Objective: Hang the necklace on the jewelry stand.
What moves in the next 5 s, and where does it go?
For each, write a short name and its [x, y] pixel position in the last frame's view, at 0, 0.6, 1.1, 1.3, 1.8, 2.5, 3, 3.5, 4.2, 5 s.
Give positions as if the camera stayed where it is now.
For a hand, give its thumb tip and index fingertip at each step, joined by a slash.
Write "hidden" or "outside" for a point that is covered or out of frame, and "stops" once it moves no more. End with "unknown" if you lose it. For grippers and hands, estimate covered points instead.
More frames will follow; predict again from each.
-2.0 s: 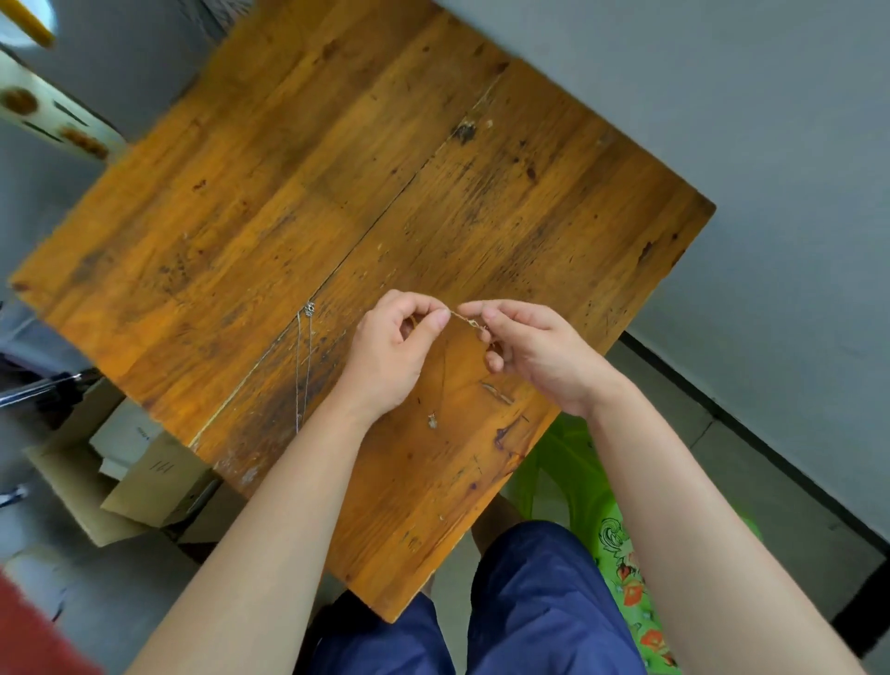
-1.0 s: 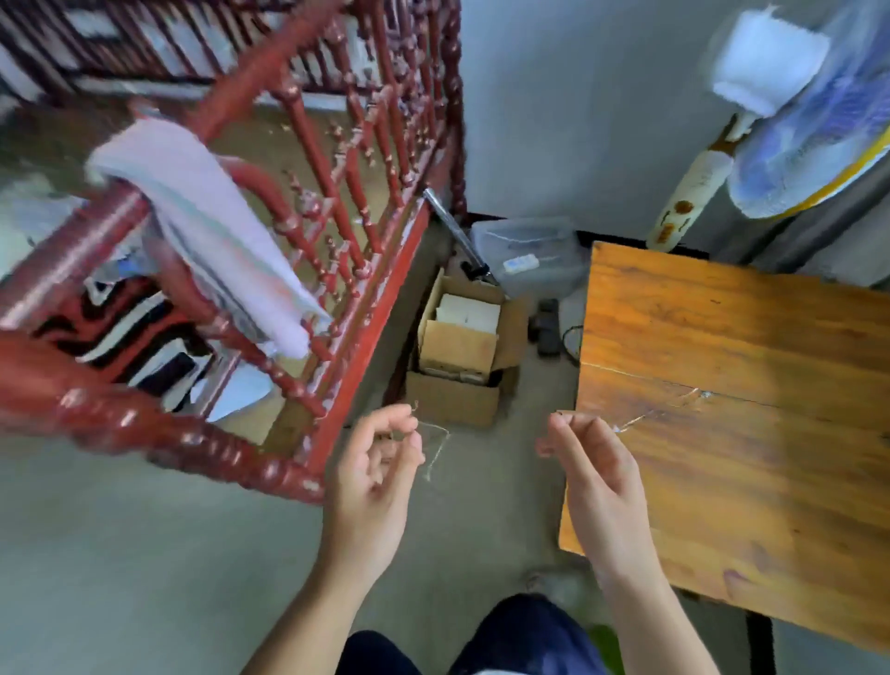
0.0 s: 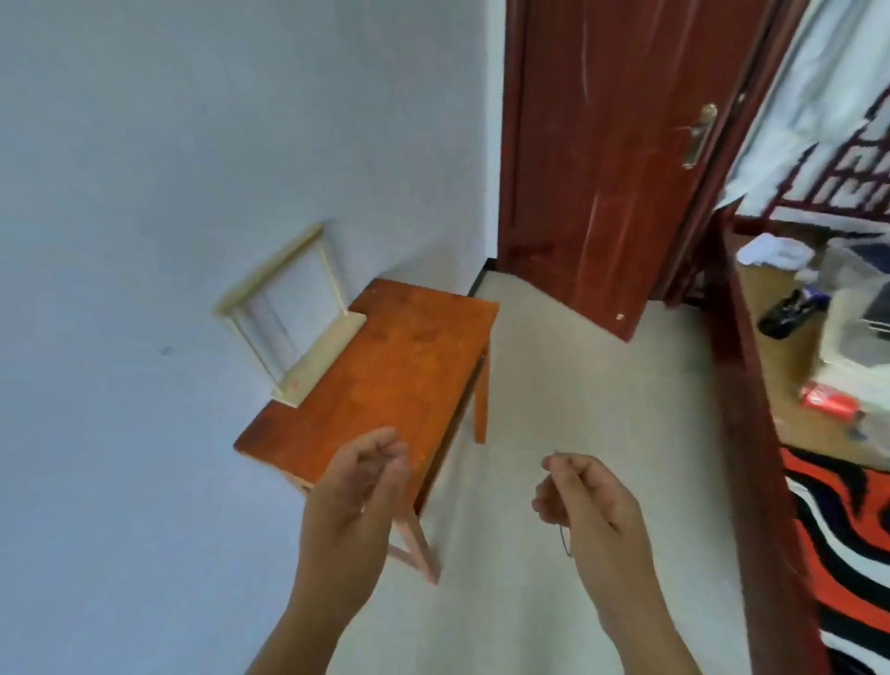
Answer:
thin necklace with small pendant: [565, 537] [327, 315] [327, 256] [340, 261] [317, 265] [296, 289] [291, 287] [290, 276] stops
fine pale chain necklace: hidden hidden hidden hidden [334, 312] [324, 331] [317, 343] [319, 340] [320, 289] [338, 262]
left hand: [403, 459]/[403, 437] [257, 305]/[257, 288] [327, 261]/[321, 251] [341, 263]/[345, 259] [313, 274]/[319, 282] [300, 297]/[303, 301] [297, 304]/[300, 307] [296, 308]/[288, 318] [271, 251]/[293, 267] [329, 256]/[337, 271]
right hand: [557, 466]/[538, 478] [325, 273]/[315, 283] [321, 232]/[314, 241] [325, 228]/[323, 238] [303, 226]/[305, 239] [268, 252]/[285, 261] [285, 252]/[286, 254] [288, 257]/[288, 262] [340, 293]/[348, 298] [357, 252]/[367, 253]

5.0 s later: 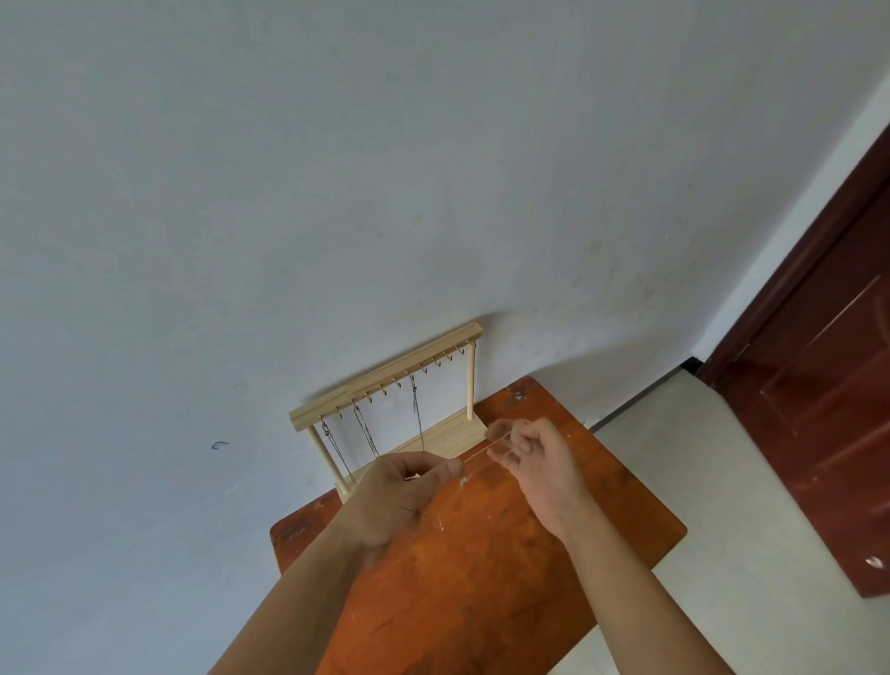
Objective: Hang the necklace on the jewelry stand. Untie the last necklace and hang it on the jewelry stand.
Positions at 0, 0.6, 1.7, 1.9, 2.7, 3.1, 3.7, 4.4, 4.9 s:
fine pale chain necklace: [474, 457] [476, 426] [456, 405] [453, 400] [433, 386] [433, 386] hidden hidden hidden
left hand: [461, 463]/[464, 481] [437, 366]/[438, 377] [433, 348]/[437, 352] [433, 351]/[436, 352] [398, 478]/[397, 462] [374, 524]/[391, 518] unknown
right hand: [516, 434]/[528, 456] [515, 446]/[530, 480] [478, 438]/[468, 446] [471, 435]/[466, 441] [486, 470]/[492, 451] [522, 599]/[547, 573] unknown

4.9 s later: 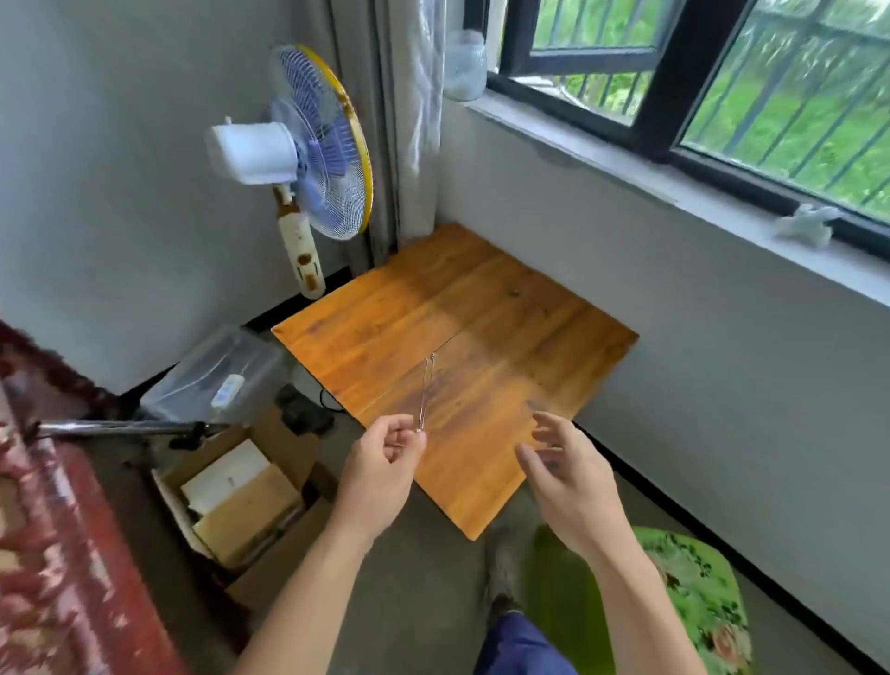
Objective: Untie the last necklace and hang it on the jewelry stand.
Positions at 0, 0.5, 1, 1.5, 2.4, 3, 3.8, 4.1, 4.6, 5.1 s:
silver chain necklace: [426, 390] [426, 390] [426, 390] [432, 389] [437, 389] [452, 376] [456, 311] [452, 289] [435, 381] outside
left hand: [420, 430]/[416, 420] [433, 336]/[421, 335] [413, 376]/[396, 372] [429, 394]/[419, 389] [431, 384]/[419, 378] [442, 370]/[441, 373] [428, 319]/[434, 329] [413, 298]/[421, 300] [376, 473]/[365, 467] outside
right hand: [519, 445]/[531, 412] [491, 323]/[492, 313] [442, 361]/[447, 351] [447, 359]/[447, 359] [456, 364]/[458, 372] [463, 361]/[462, 366] [484, 273]/[486, 293] [483, 243]/[476, 264] [430, 387]/[429, 384] outside

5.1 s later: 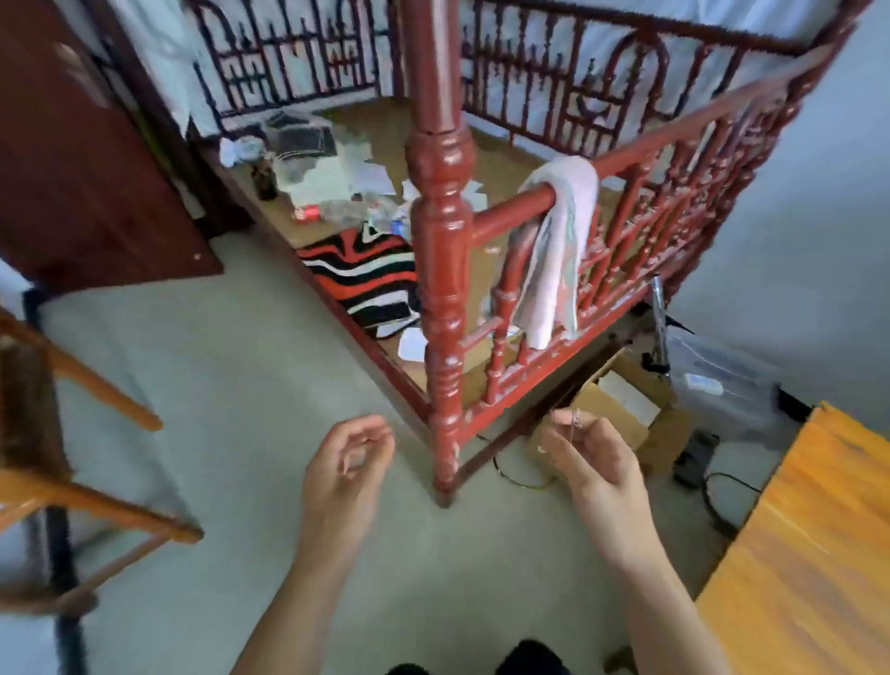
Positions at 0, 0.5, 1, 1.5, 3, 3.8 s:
silver chain necklace: [570, 434] [177, 372] outside outside outside outside
left hand: [399, 432]/[391, 423] [43, 423]/[35, 412] outside outside outside outside
right hand: [547, 433]/[547, 422] [162, 374]/[156, 362] outside outside outside outside

